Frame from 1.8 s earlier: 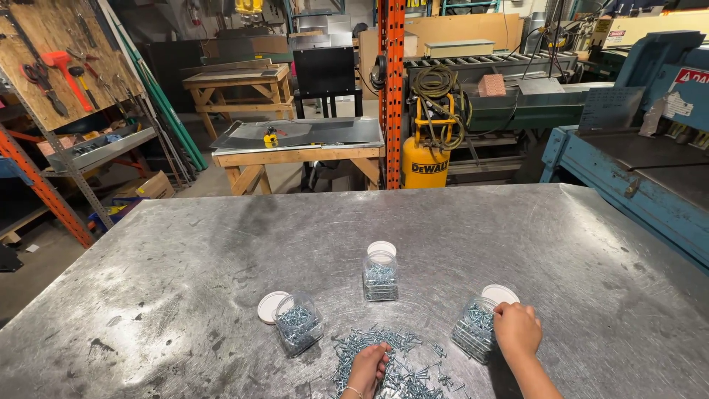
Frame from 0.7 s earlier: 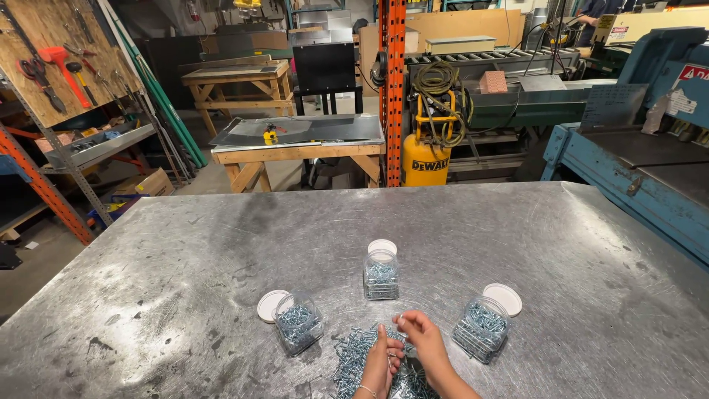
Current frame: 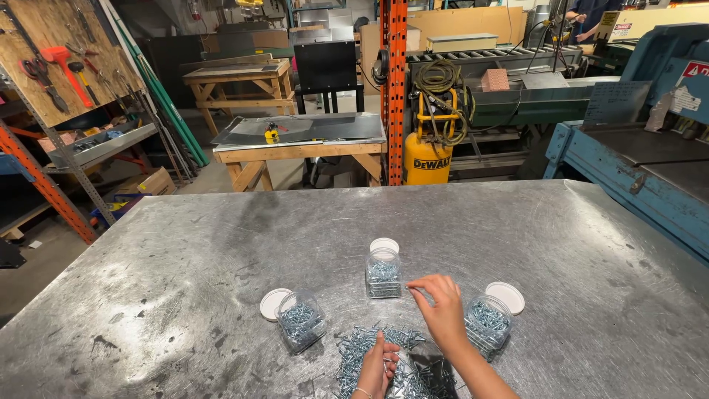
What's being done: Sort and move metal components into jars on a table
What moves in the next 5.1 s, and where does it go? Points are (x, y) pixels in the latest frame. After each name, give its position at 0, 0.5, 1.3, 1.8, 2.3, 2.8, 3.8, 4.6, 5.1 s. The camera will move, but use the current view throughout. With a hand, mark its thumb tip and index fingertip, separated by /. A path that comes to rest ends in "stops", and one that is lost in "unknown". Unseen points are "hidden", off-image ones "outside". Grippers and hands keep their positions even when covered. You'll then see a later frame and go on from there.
small silver screw: hidden hidden hidden (391, 335) (413, 321) (414, 267) (418, 281) hidden hidden
left hand: (380, 331)/(399, 349) (383, 332)/(398, 347) (397, 356)/(400, 355) (393, 330)/(393, 332) (400, 332)/(395, 329) (388, 367)/(387, 345) (389, 359)/(392, 343) (381, 360)/(373, 345) (380, 337)/(383, 321)
right hand: (411, 292)/(408, 286) (416, 287)/(413, 281) (389, 268)/(389, 269) (395, 337)/(392, 341) (412, 326)/(410, 323) (418, 275)/(416, 271) (415, 287)/(414, 283) (306, 307)/(311, 305) (387, 348)/(386, 351)

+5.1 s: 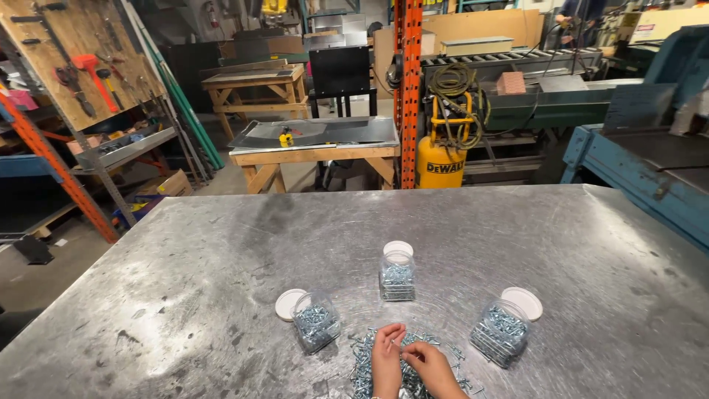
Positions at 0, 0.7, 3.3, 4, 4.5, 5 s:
small silver screw: (400, 349) (440, 242) hidden hidden hidden hidden
small silver screw: hidden hidden hidden (409, 346) (419, 345) (433, 291)
left hand: (395, 342)/(398, 326) (409, 371)/(405, 355) unknown
right hand: (402, 353)/(401, 356) (437, 253)/(430, 250) (384, 347)/(386, 346) (415, 346)/(410, 344) (418, 342)/(419, 344) (437, 302)/(438, 294)

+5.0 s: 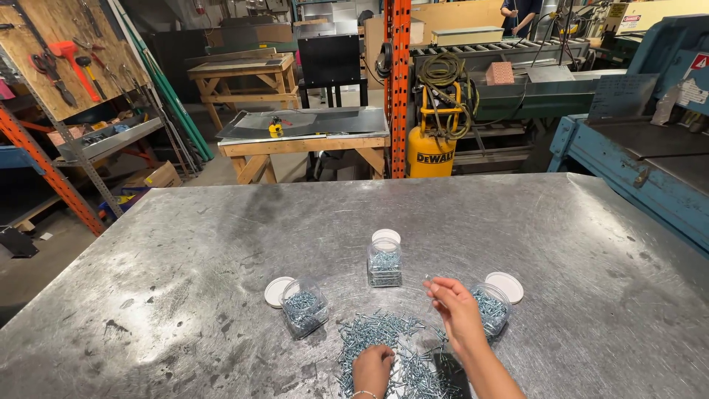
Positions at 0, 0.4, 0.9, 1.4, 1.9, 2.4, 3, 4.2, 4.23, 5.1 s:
small silver screw: (428, 279) (442, 267) (436, 266) (443, 261) (373, 281) hidden hidden hidden hidden hidden
small silver screw: hidden hidden hidden hidden hidden hidden hidden (427, 248) (426, 249) (388, 253)
left hand: (392, 359)/(394, 357) (392, 353)/(394, 352) (393, 355)/(393, 353) (398, 357)/(396, 353) (400, 358)/(399, 353) (384, 348)/(388, 343) (406, 339)/(405, 325) (387, 368)/(386, 357) (386, 367)/(386, 357) (396, 374)/(388, 365)
right hand: (432, 290)/(433, 282) (443, 275)/(443, 268) (443, 270)/(439, 267) (448, 268)/(448, 261) (376, 282)/(375, 278) (339, 294)/(335, 289) (415, 329)/(412, 327) (433, 251)/(431, 249) (431, 253)/(430, 251) (389, 257)/(389, 255)

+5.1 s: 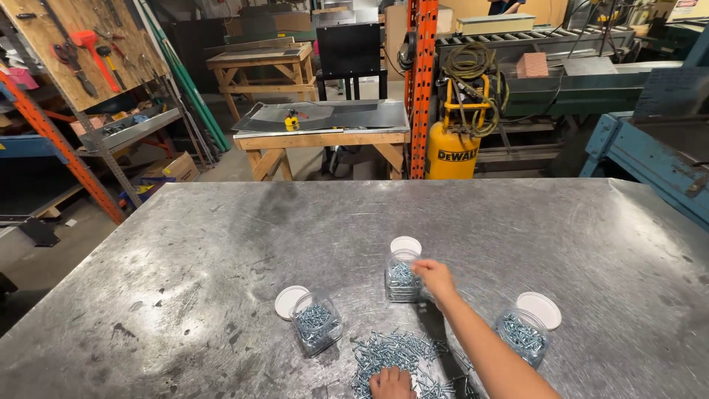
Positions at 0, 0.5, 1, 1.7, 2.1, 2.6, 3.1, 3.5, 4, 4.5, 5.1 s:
small silver screw: hidden (417, 358) (440, 330) (449, 292) (449, 286) (447, 286) hidden hidden hidden hidden hidden
small silver screw: hidden hidden hidden hidden hidden hidden hidden hidden hidden (413, 360) (428, 339)
left hand: (415, 394)/(406, 383) (419, 360)/(417, 359) (409, 366)/(400, 353) (382, 379)/(373, 359) (374, 375)/(374, 357) (377, 373)/(378, 357) (383, 374)/(385, 363) (376, 376)/(386, 362) (394, 370)/(396, 371) (415, 360)/(415, 359) (413, 362)/(413, 359)
right hand: (411, 268)/(411, 266) (421, 354)/(415, 354) (438, 339)/(435, 332) (450, 298)/(448, 293) (455, 295)/(451, 290) (444, 299)/(439, 292) (415, 275)/(417, 275) (415, 310)/(409, 308) (423, 361)/(417, 358) (416, 364)/(414, 363) (428, 341)/(422, 334)

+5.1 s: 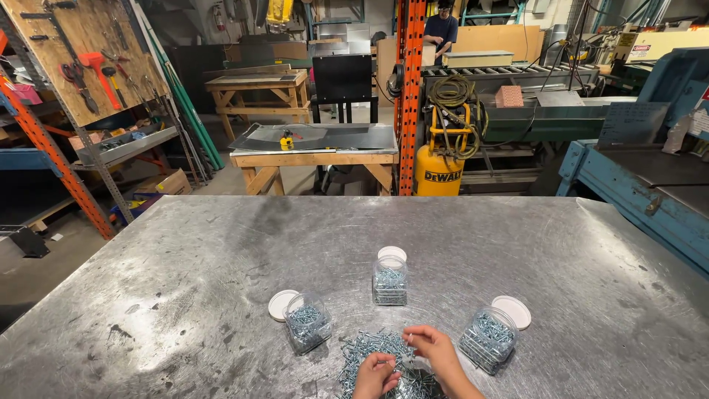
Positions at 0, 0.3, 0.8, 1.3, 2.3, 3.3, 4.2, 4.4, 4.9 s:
small silver screw: (408, 336) (433, 297) (441, 290) (443, 287) (434, 290) hidden hidden hidden hidden
small silver screw: hidden hidden hidden hidden hidden (397, 354) (411, 351) (421, 335) (447, 293)
right hand: (407, 337)/(403, 331) (429, 305)/(431, 291) (439, 299)/(440, 291) (441, 295)/(445, 288) (432, 296)/(432, 291) (399, 349)/(395, 349) (411, 346)/(409, 349) (429, 314)/(428, 316) (453, 293)/(447, 296)

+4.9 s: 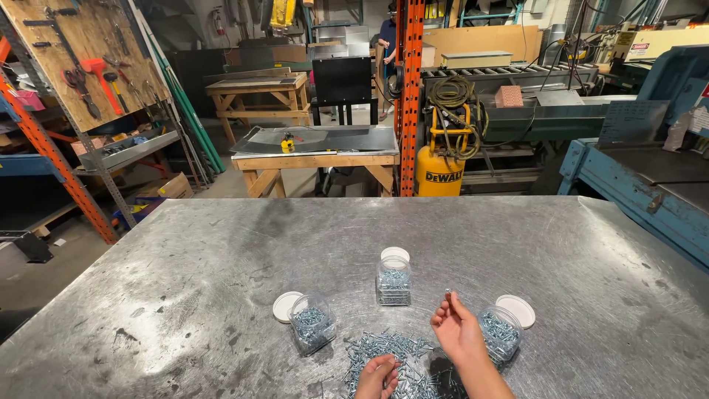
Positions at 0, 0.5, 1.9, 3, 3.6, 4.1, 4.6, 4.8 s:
small silver screw: (448, 293) (436, 284) (406, 273) hidden hidden hidden hidden hidden
small silver screw: hidden hidden hidden (415, 323) (427, 285) stops
left hand: (393, 358)/(392, 356) (395, 359)/(394, 356) (395, 363)/(395, 362) (400, 376)/(396, 368) (394, 377)/(393, 367) (396, 372)/(392, 365) (401, 366)/(400, 364) (399, 364)/(399, 363)
right hand: (453, 293)/(448, 295) (443, 287)/(441, 281) (409, 276)/(408, 270) (417, 330)/(412, 318) (422, 294)/(420, 285) (443, 292)/(432, 282) (430, 293)/(427, 285) (427, 294)/(426, 285)

